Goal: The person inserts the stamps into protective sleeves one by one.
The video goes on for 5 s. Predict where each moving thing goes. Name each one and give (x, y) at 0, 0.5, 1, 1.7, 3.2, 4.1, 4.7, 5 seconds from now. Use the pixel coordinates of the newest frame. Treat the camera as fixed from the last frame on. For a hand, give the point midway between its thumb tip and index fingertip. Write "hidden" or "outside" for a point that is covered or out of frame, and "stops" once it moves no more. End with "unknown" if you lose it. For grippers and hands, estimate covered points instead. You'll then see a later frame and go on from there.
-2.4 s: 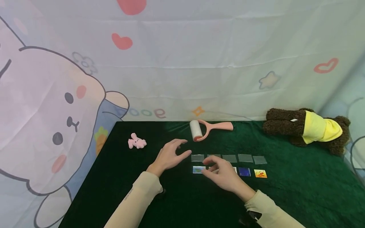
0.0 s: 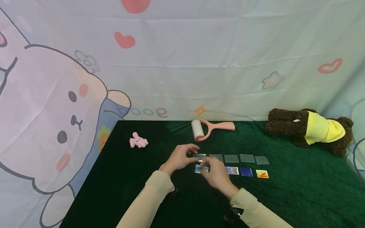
blue and green stamp: (201, 169) (201, 169) (203, 164) (208, 157) (211, 149) stops
right hand: (198, 166) (197, 167) (200, 163) (205, 154) (209, 146) stops

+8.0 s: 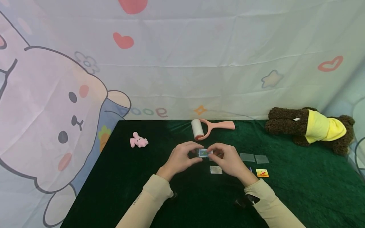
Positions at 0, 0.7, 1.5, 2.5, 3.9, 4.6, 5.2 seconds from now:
blue and green stamp: (205, 153) (204, 153) (203, 154) (204, 156) (200, 157) (197, 161) (197, 162)
clear plastic sleeve: (202, 153) (203, 153) (203, 154) (204, 156) (200, 157) (197, 162) (197, 163)
left hand: (200, 151) (200, 151) (202, 152) (202, 151) (195, 152) (193, 156) (192, 157)
right hand: (205, 151) (205, 151) (206, 148) (205, 148) (209, 148) (210, 150) (213, 151)

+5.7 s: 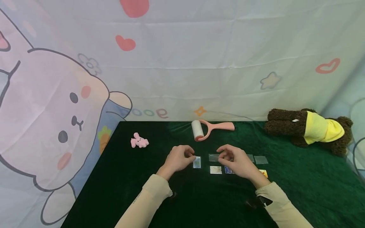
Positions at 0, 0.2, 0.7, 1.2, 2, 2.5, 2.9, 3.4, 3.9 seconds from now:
left hand: (193, 152) (195, 149) (200, 147) (205, 148) (209, 149) stops
right hand: (214, 153) (215, 154) (215, 157) (212, 160) (213, 163) (214, 161) (216, 159) stops

